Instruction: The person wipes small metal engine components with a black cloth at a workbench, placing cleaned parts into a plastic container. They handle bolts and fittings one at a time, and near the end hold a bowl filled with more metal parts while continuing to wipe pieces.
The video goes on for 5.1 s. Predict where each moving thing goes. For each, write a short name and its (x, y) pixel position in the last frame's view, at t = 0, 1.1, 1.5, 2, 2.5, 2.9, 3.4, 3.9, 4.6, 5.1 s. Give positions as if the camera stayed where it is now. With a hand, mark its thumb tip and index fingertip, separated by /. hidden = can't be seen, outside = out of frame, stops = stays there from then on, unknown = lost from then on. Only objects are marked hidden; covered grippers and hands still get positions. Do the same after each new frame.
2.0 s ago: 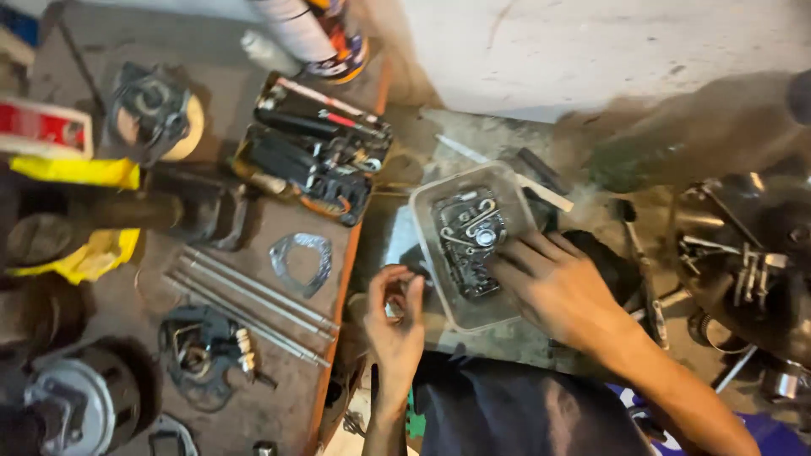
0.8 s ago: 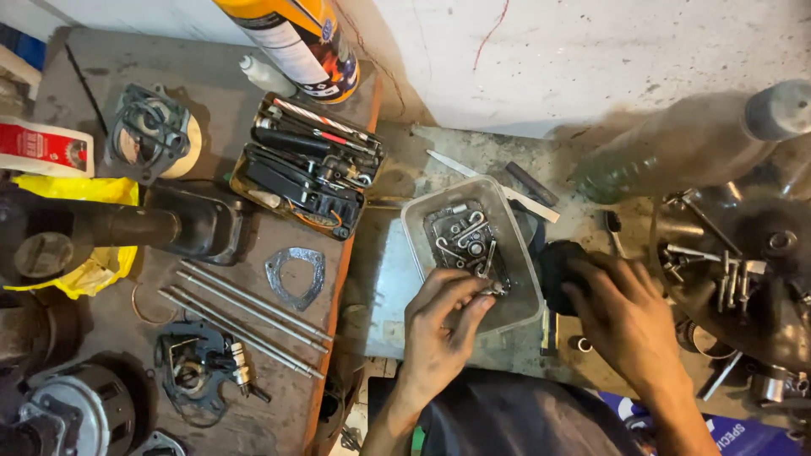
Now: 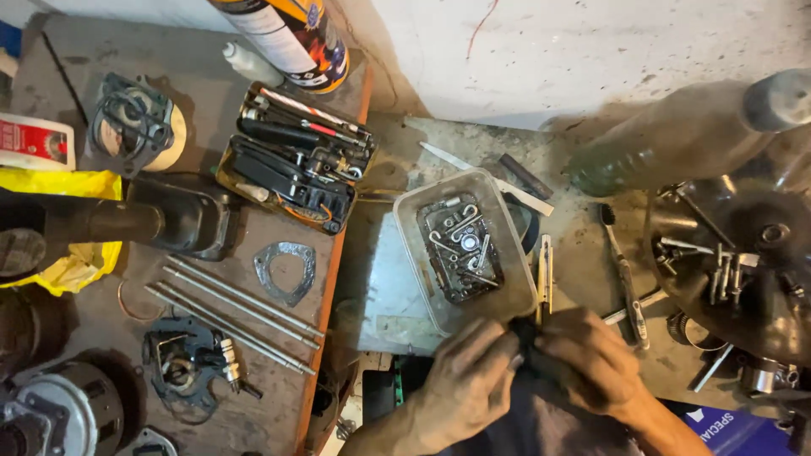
black cloth: (539, 352) (607, 319) (544, 329) (633, 313) (525, 323) (588, 313) (546, 379) (529, 392) (552, 388) (537, 340)
small steel bolt with washers: hidden (482, 318) (469, 322) (450, 327) hidden hidden hidden hidden hidden hidden
left hand: (510, 366)/(511, 349) (465, 312)/(476, 344) (516, 327)/(498, 339) (453, 333)/(444, 335) (499, 332)/(488, 305) (504, 361)/(499, 346) (522, 397)/(517, 381) (500, 392)/(480, 363) (529, 387)/(507, 370) (497, 343)/(477, 369)
right hand: (550, 355)/(547, 337) (646, 345)/(667, 325) (545, 326)/(545, 304) (677, 294)/(671, 280) (563, 331)/(556, 293) (615, 331)/(619, 289) (545, 375)/(532, 359) (570, 396)/(550, 360) (544, 387)/(534, 362) (550, 415)/(532, 399)

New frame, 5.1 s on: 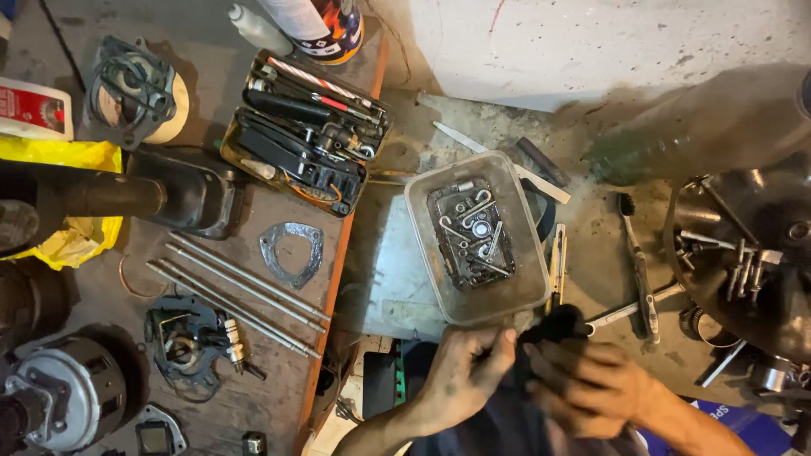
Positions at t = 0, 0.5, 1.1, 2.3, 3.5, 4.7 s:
black cloth: (553, 334) (525, 203) (538, 186) (598, 266) (607, 265) (607, 265)
left hand: (512, 336)/(489, 361) (503, 215)/(495, 208) (505, 162)/(503, 161) (569, 236)/(559, 229) (400, 220)/(402, 208) (465, 247)/(464, 236)
right hand: (562, 410)/(544, 393) (531, 195)/(543, 166) (535, 179)/(554, 153) (678, 270)/(666, 257) (500, 267)/(474, 246) (482, 247)/(471, 233)

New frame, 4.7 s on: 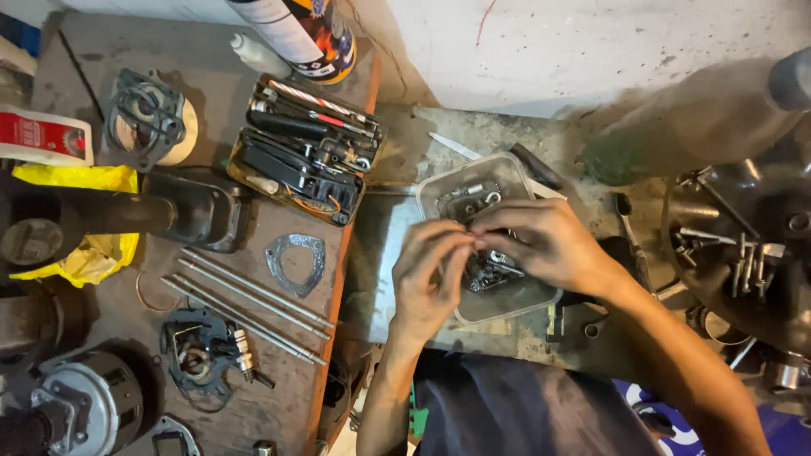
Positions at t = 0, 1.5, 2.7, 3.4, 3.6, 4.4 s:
black cloth: (608, 260) (544, 228) (541, 160) (574, 213) (628, 299) (573, 272)
small steel bolt with washers: hidden hidden hidden (478, 188) (438, 232) (489, 259)
left hand: (466, 246)/(463, 235) (520, 224)/(516, 213) (484, 183)/(511, 164) (480, 205)/(474, 195) (438, 240)/(435, 223) (489, 272)/(485, 249)
right hand: (483, 246)/(471, 233) (555, 234)/(559, 186) (526, 227)/(512, 209) (596, 224)/(673, 185) (658, 277)/(685, 266) (549, 269)/(548, 252)

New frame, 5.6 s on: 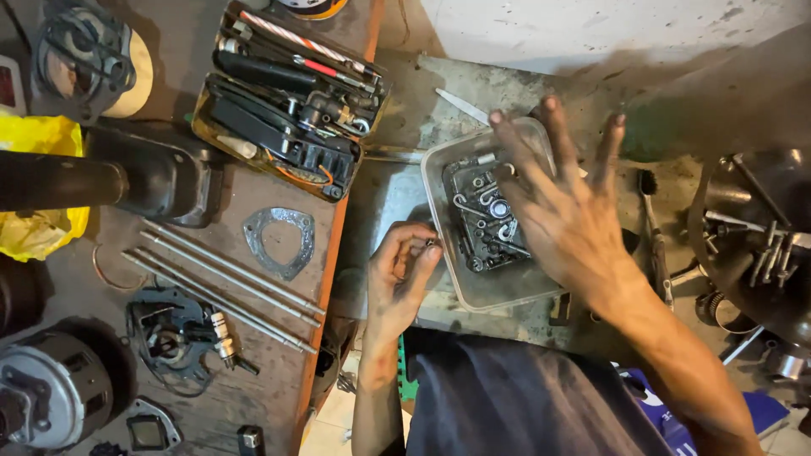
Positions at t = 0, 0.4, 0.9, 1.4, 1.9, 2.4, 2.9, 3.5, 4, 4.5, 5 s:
clear plastic container of small parts: (494, 215) (494, 215) (494, 215) (486, 223) (481, 226) (490, 215) stops
small steel bolt with washers: (430, 243) (413, 244) (418, 248) (438, 262) (436, 265) (453, 260) (382, 245) (413, 246) stops
long thin steel bolt: hidden hidden (555, 185) (539, 231) (538, 233) (537, 231) hidden hidden hidden hidden (585, 186)
left hand: (437, 251)/(431, 237) (419, 249)/(416, 238) (423, 254)/(416, 237) (442, 266)/(439, 253) (438, 270)/(433, 256) (457, 265)/(449, 250) (389, 249)/(380, 236) (415, 253)/(406, 240) stops
right hand: (534, 202)/(493, 173) (514, 175)/(513, 181) (577, 205)/(575, 187) (568, 247)/(567, 227) (566, 249)/(564, 229) (567, 243)/(565, 228) (530, 262)/(522, 245) (501, 260)/(492, 243) (533, 262)/(528, 269) (516, 257)/(498, 261) (604, 201)/(614, 185)

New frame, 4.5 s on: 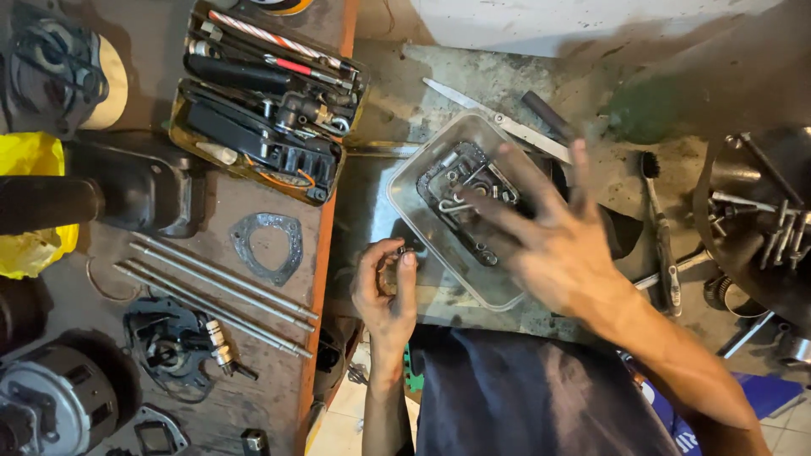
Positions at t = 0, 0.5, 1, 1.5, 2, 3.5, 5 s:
black cloth: (620, 233) (620, 233) (620, 233) (620, 233) hidden (642, 294) (620, 281)
small steel bolt with washers: (404, 251) (405, 247) (398, 248) (411, 248) (425, 258) hidden (474, 279)
long thin steel bolt: hidden (574, 181) (570, 208) (541, 223) hidden hidden hidden
left hand: (407, 256)/(397, 244) (410, 254)/(395, 246) (404, 251)/(390, 245) (407, 251)/(405, 240) (421, 260)/(420, 252) (599, 318)/(615, 283) (469, 283)/(468, 270)
right hand: (510, 255)/(492, 259) (595, 196)/(605, 179) (601, 211)/(609, 200) (565, 226)/(573, 211) (519, 255)/(513, 233) (646, 285)/(671, 258) (615, 282)/(644, 249)

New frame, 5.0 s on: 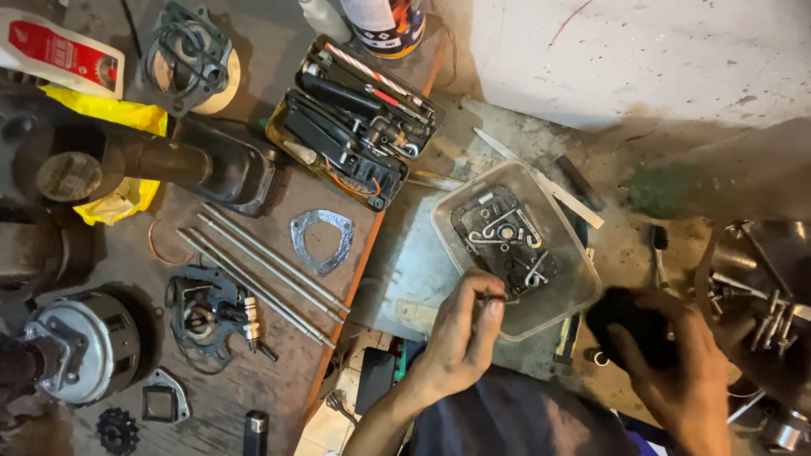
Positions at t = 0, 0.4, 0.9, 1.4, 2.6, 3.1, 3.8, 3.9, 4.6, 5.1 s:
black cloth: (627, 327) (621, 287) (621, 287) (621, 287) (611, 317) (597, 377) (638, 352) (641, 352) (630, 312) (630, 312)
clear plastic container of small parts: (516, 250) (516, 250) (516, 250) (516, 250) (516, 250) (516, 250) (516, 250) (516, 250) (516, 250) (494, 244)
small steel bolt with washers: (499, 300) (523, 301) (534, 310) (537, 309) (552, 314) (535, 321) (514, 330) (511, 332) (542, 361) hidden
left hand: (496, 303)/(494, 292) (521, 314)/(510, 287) (527, 321)/(510, 293) (525, 317)/(509, 292) (540, 317)/(545, 308) (575, 366)/(570, 341) (557, 385)/(538, 355) (509, 341)/(491, 319) (537, 368)/(529, 339) (470, 328)/(471, 317)
right hand: (620, 330)/(650, 303) (548, 323)/(552, 304) (539, 317)/(542, 296) (545, 319)/(552, 298) (632, 324)/(637, 296) (597, 385)/(602, 352) (626, 374)/(650, 362) (646, 352)/(659, 330) (560, 373)/(562, 353) (635, 264)/(631, 249)

